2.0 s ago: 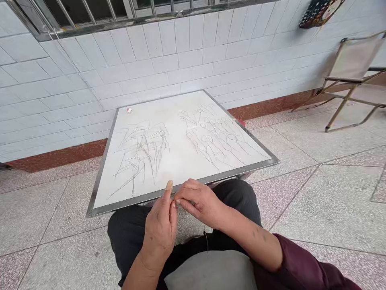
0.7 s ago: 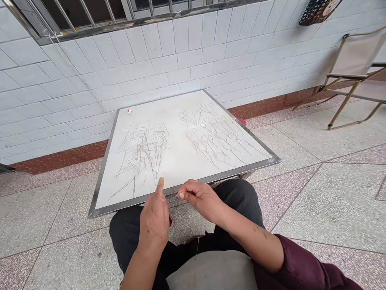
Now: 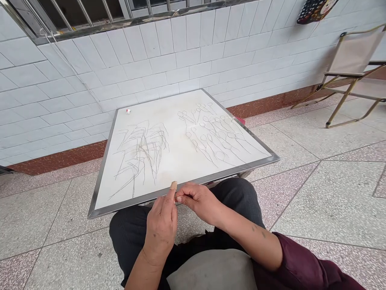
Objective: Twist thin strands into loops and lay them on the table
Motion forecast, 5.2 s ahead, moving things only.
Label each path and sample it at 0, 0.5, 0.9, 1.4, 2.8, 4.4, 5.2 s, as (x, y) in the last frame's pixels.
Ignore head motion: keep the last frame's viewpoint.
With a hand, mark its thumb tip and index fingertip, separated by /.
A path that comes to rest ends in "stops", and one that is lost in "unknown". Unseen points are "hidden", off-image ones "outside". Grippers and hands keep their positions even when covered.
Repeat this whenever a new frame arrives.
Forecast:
thin looped strand: (176, 199) (177, 193) (176, 196) (179, 203) (181, 188) (169, 126) (184, 121)
left hand: (173, 202)/(176, 183) (164, 195)/(160, 181) (165, 200)/(160, 184) (174, 207)/(172, 188) (161, 199)/(159, 187) unknown
right hand: (178, 198)/(178, 205) (183, 190)/(179, 193) (183, 191)/(179, 198) (183, 196)/(180, 203) (187, 187)/(182, 187) (166, 121)/(167, 121) (158, 151)/(154, 152)

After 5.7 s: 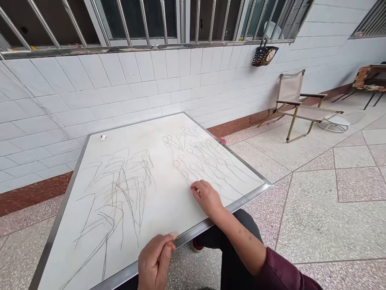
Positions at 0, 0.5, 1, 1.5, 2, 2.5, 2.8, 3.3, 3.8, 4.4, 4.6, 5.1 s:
thin looped strand: (182, 171) (180, 169) (171, 176) (176, 240) (185, 271) (194, 284) (200, 288) outside outside outside outside outside
left hand: (170, 233)/(176, 227) (167, 212)/(168, 207) (167, 214)/(168, 208) (164, 232)/(159, 218) (174, 258)/(170, 238) (189, 276)/(181, 243) (190, 287)/(179, 243) outside/(192, 259) outside/(189, 273) outside/(197, 284) outside outside/(173, 283)
right hand: (192, 190)/(189, 190) (180, 172)/(179, 172) (174, 178)/(174, 181) (180, 241)/(183, 243) (194, 267)/(187, 262) (195, 268)/(186, 255) (199, 266)/(191, 261) (197, 286)/(197, 289) (202, 281)/(202, 285) outside outside outside

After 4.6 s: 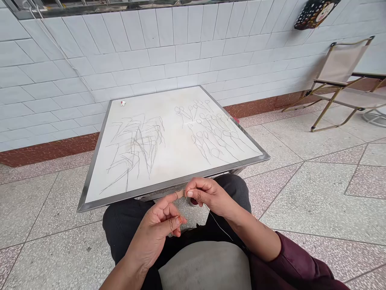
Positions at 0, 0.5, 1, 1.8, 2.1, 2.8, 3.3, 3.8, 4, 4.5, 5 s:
left hand: (184, 216)/(183, 193) (169, 206)/(170, 188) (181, 211)/(179, 188) (175, 206)/(176, 187) (177, 203)/(177, 185) (176, 194)/(175, 176) (178, 195)/(176, 175) (174, 202)/(179, 178) (174, 204)/(179, 180) (177, 200)/(177, 178) (174, 201)/(173, 177)
right hand: (187, 192)/(188, 198) (187, 188)/(187, 192) (184, 197)/(184, 202) (180, 202)/(179, 207) (179, 200)/(179, 206) (179, 199)/(176, 196) (182, 198)/(180, 200) stops

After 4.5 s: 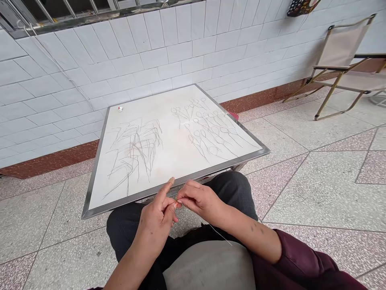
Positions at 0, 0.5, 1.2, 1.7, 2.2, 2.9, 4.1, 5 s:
thin looped strand: (178, 201) (178, 200) (179, 194) (178, 192) (177, 192) (175, 192) (172, 194) (172, 187)
left hand: (174, 203)/(174, 180) (171, 204)/(170, 179) (174, 193)/(175, 172) (175, 188)/(174, 169) (175, 187)/(174, 170) (172, 185)/(170, 170) (164, 183)/(163, 170) (159, 192)/(158, 179)
right hand: (179, 200)/(178, 203) (180, 200)/(179, 202) (182, 194)/(180, 197) (179, 195)/(179, 193) (180, 195)/(177, 198) (178, 195)/(176, 194) stops

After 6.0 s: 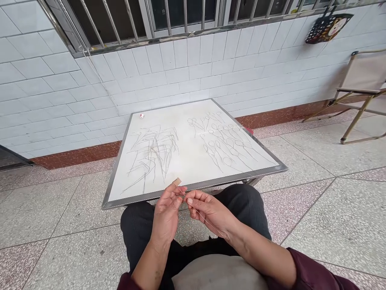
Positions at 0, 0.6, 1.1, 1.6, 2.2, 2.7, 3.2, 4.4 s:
thin looped strand: (185, 198) (179, 211) (182, 209) (192, 211) (187, 203) (184, 201) (182, 197) (181, 198)
left hand: (180, 197)/(178, 182) (177, 203)/(167, 187) (181, 199)/(170, 182) (191, 206)/(178, 185) (185, 196)/(177, 177) (183, 194)/(173, 177) (179, 189)/(168, 176) (177, 192)/(166, 179)
right hand: (188, 200)/(187, 202) (180, 215)/(182, 212) (184, 213)/(184, 212) (193, 214)/(194, 219) (189, 204)/(188, 207) (184, 200)/(187, 206) (183, 201)/(183, 204) (181, 202)/(180, 207)

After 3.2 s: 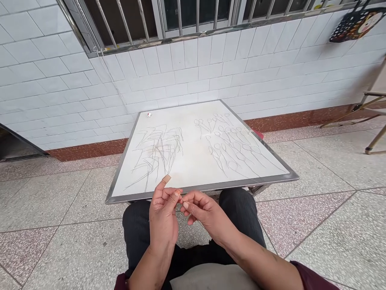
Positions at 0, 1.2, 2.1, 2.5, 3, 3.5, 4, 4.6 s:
thin looped strand: (182, 199) (181, 201) (182, 202) (181, 203) (171, 204) (169, 193) (174, 197) (174, 202)
left hand: (179, 191)/(169, 177) (177, 194)/(167, 179) (182, 192)/(171, 177) (179, 192)/(168, 179) (161, 186)/(149, 173) (167, 189)/(160, 174) (172, 192)/(161, 176) (173, 194)/(163, 179)
right hand: (182, 204)/(182, 207) (180, 204)/(180, 209) (184, 207)/(182, 211) (183, 207)/(183, 212) (189, 224)/(190, 231) (176, 197)/(173, 201) (171, 201)/(175, 205) (178, 209)/(179, 215)

